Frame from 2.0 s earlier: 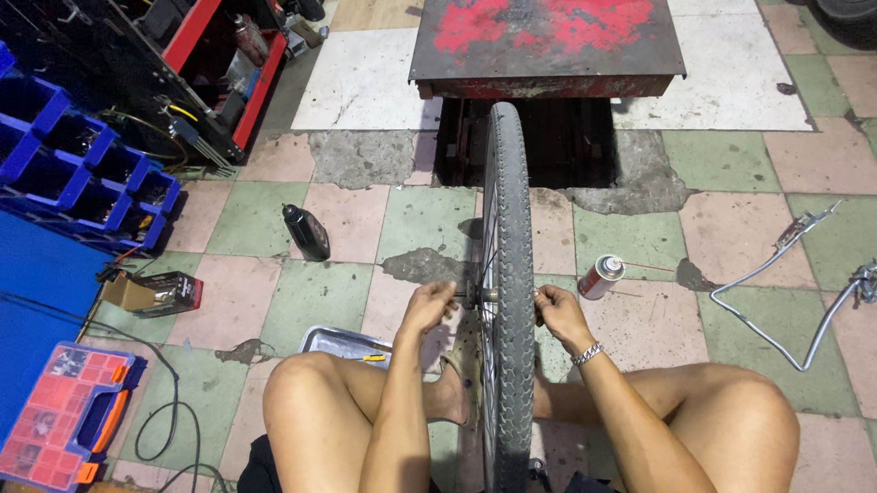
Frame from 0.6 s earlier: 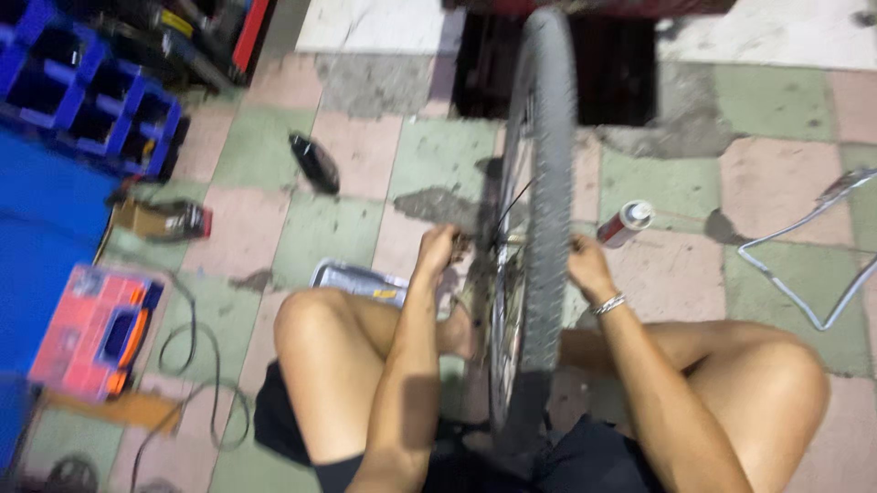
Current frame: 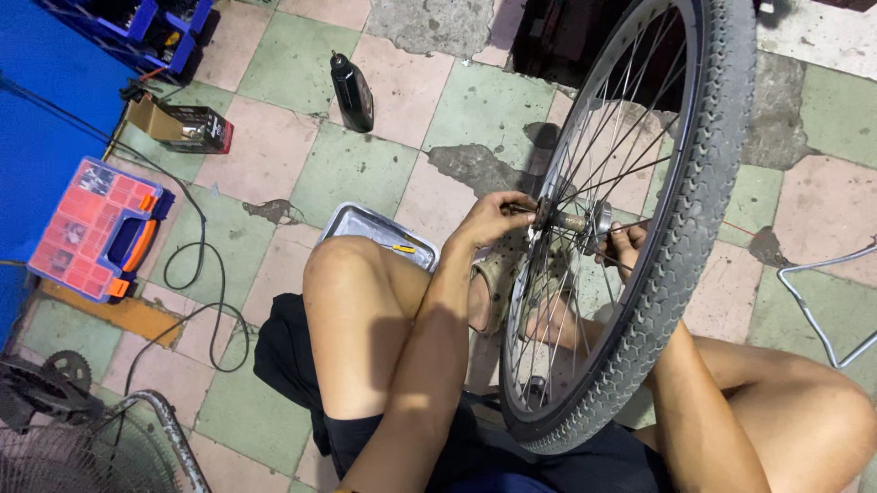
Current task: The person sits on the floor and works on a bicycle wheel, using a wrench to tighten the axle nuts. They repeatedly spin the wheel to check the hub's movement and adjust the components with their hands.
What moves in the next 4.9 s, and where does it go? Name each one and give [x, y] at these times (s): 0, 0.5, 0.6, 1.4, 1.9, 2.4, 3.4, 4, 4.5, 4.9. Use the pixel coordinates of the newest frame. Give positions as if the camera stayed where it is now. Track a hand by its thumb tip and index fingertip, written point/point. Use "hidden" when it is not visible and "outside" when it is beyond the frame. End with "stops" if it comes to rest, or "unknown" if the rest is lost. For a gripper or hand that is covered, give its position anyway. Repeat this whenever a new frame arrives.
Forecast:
bicycle wheel with grey tire: [603, 223] [604, 221] [602, 221] [583, 239] [579, 240] [575, 238] [612, 229] [608, 227] [610, 230] [580, 232]
left hand: [533, 219]/[533, 206] [533, 218]/[533, 197] [532, 217]/[532, 196] [533, 222]/[530, 215] [532, 229]/[530, 222] [527, 225]/[524, 223] [536, 210]/[534, 217] [536, 209]/[532, 203] [535, 209]/[533, 214] [522, 211]/[524, 218]
right hand: [615, 225]/[608, 239] [615, 221]/[607, 242] [615, 221]/[607, 243] [611, 245]/[605, 243] [608, 242]/[606, 257] [611, 242]/[604, 245] [612, 226]/[608, 230] [610, 231]/[609, 223] [613, 229]/[613, 225] [612, 238]/[606, 236]

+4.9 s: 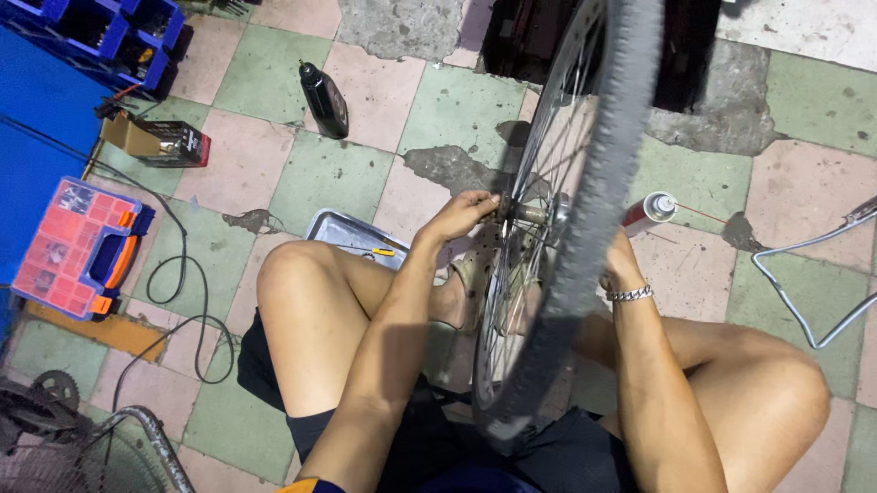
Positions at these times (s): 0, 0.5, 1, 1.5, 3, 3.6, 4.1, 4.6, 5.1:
bicycle wheel with grey tire: [555, 216] [538, 219] [550, 233] [561, 206] [537, 201] [544, 189] [543, 196] stops
left hand: [498, 199]/[501, 205] [499, 204]/[503, 211] [503, 212]/[498, 223] [510, 193]/[507, 199] [499, 180]/[497, 173] [482, 178]/[479, 176] [490, 188]/[490, 187] stops
right hand: [584, 221]/[580, 220] [583, 219]/[578, 236] [572, 241]/[571, 239] [571, 217]/[572, 214] [596, 326]/[589, 329] [609, 348]/[604, 363] [591, 198]/[580, 205] [581, 199]/[575, 193] [584, 200]/[577, 189]

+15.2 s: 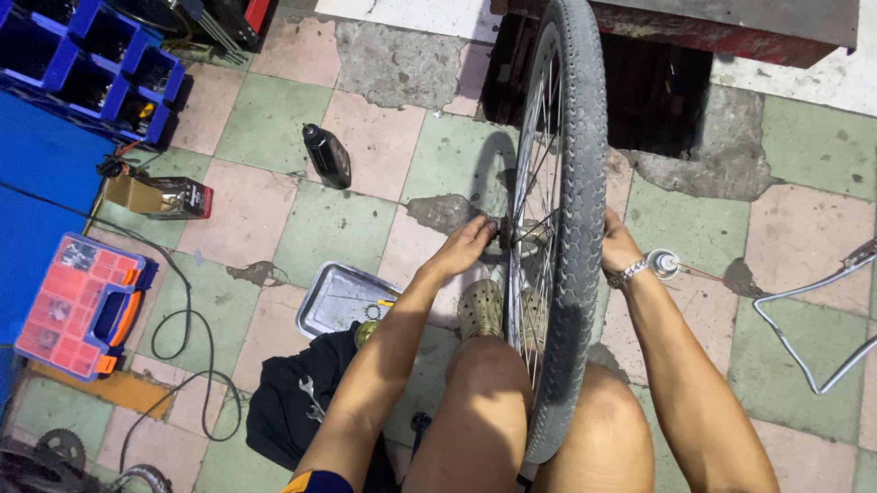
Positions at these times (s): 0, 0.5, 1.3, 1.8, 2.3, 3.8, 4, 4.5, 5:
left hand: [492, 227]/[482, 217] [490, 227]/[487, 221] [488, 227]/[483, 220] [487, 228]/[484, 226] [486, 232]/[492, 235] [490, 216]/[489, 228] [491, 214]/[492, 223] [487, 227]/[495, 230] [485, 227]/[491, 239]
right hand: [575, 234]/[582, 213] [576, 232]/[581, 217] [573, 238]/[579, 221] [578, 232]/[578, 220] [581, 229]/[575, 233] [575, 227]/[569, 227] [574, 226]/[569, 225] [577, 232]/[576, 220] [576, 232]/[582, 215]

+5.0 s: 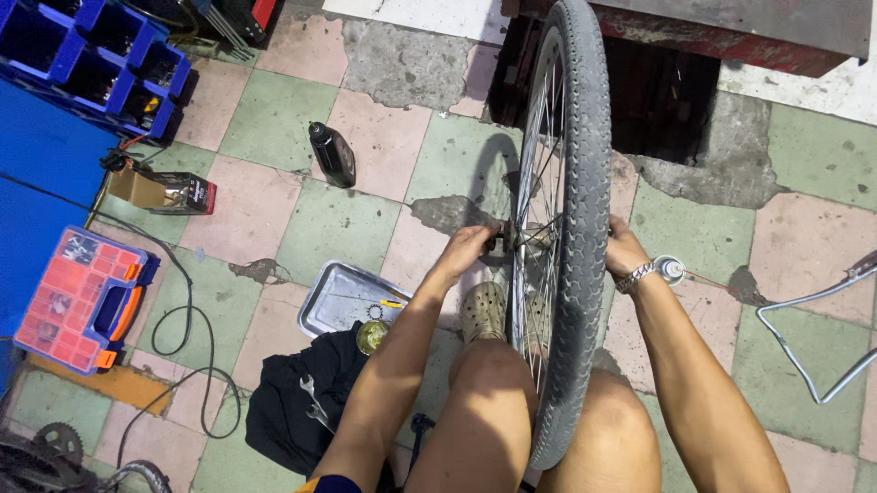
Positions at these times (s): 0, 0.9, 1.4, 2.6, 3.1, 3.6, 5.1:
bicycle wheel with grey tire: [558, 237] [558, 238] [559, 240] [570, 242] [578, 229] [584, 227] [553, 232]
left hand: [491, 227]/[497, 239] [491, 226]/[489, 248] [490, 226]/[488, 247] [470, 238]/[470, 258] [463, 271]/[455, 264] [478, 239]/[472, 223] [503, 214]/[503, 213]
right hand: [583, 234]/[589, 217] [582, 236]/[586, 224] [578, 238]/[583, 220] [584, 232]/[586, 222] [591, 223]/[589, 222] [593, 221]/[590, 223] [563, 254]/[565, 238]

